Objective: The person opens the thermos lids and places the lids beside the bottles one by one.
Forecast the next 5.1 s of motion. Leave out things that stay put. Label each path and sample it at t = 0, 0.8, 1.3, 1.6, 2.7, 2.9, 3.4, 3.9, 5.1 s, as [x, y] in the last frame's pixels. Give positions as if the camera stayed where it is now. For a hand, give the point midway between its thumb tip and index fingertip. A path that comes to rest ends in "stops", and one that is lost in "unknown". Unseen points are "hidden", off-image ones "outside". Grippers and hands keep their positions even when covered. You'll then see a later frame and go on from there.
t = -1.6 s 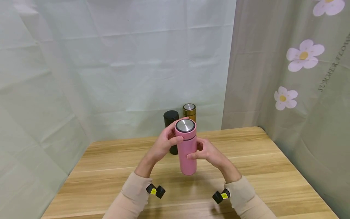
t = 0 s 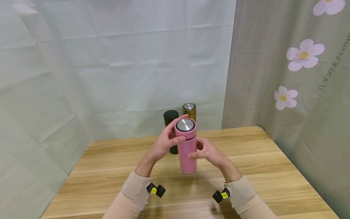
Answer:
pink thermos lid with steel top: [185, 128] [186, 129] [185, 128] [185, 128] [184, 129] [183, 129] [184, 129] [183, 128] [178, 121]
left hand: [181, 126] [180, 127] [180, 129] [180, 128] [180, 128] [179, 128] [180, 127] [180, 127] [175, 119]

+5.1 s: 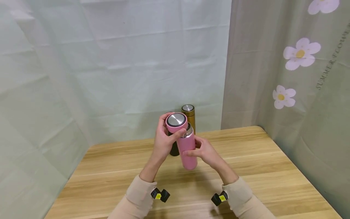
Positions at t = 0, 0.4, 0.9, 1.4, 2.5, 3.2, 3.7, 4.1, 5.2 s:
pink thermos bottle: [188, 150] [187, 149] [188, 149] [189, 147] [192, 144] [186, 150] [178, 152] [167, 151] [129, 148]
pink thermos lid with steel top: [177, 123] [172, 120] [168, 120] [167, 119] [167, 122] [155, 131] [150, 137] [140, 140] [116, 155]
left hand: [173, 121] [168, 118] [162, 118] [162, 115] [161, 122] [150, 130] [143, 137] [132, 141] [110, 156]
right hand: [177, 145] [177, 144] [179, 144] [180, 143] [182, 140] [178, 144] [169, 143] [155, 143] [126, 141]

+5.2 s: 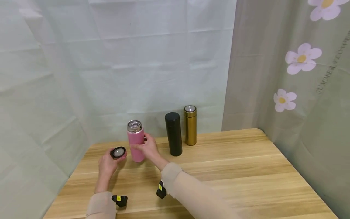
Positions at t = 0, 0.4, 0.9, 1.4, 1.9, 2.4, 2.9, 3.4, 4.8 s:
pink thermos bottle: [137, 144] [130, 143] [123, 145] [120, 145] [125, 147] stops
pink thermos lid with steel top: [119, 153] [115, 157] [116, 158] stops
left hand: [112, 154] [109, 157] [111, 158] [111, 158] [105, 153] [96, 139] [110, 133] [133, 130] [160, 128]
right hand: [128, 140] [124, 140] [120, 144] [118, 144] [125, 144] [128, 145] [141, 142] [162, 136] [189, 136]

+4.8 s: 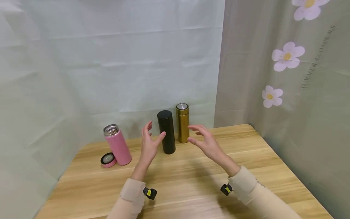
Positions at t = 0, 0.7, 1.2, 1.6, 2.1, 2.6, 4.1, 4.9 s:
black thermos bottle: [167, 134] [167, 134] [167, 134] [167, 134] [167, 134] [167, 134] [183, 147] [184, 152]
black thermos lid: [165, 117] [165, 117] [165, 117] [165, 117] [165, 117] [165, 117] [182, 124] [185, 130]
left hand: [152, 127] [155, 126] [158, 127] [159, 127] [160, 129] [161, 130] [179, 138] [182, 145]
right hand: [182, 133] [179, 131] [175, 129] [172, 125] [169, 124] [169, 124] [173, 124] [175, 130]

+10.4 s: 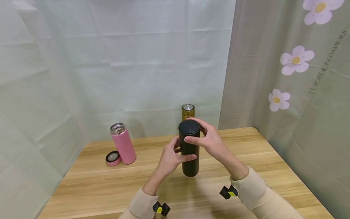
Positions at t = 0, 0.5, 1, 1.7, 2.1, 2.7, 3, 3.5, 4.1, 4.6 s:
black thermos bottle: [190, 153] [190, 154] [193, 159] [189, 153] [190, 154] [191, 156] [192, 158] [189, 153] stops
black thermos lid: [189, 129] [190, 130] [192, 136] [190, 130] [191, 130] [192, 133] [192, 134] [189, 129] stops
right hand: [179, 129] [180, 130] [183, 136] [180, 129] [181, 130] [183, 135] [183, 134] [183, 129] stops

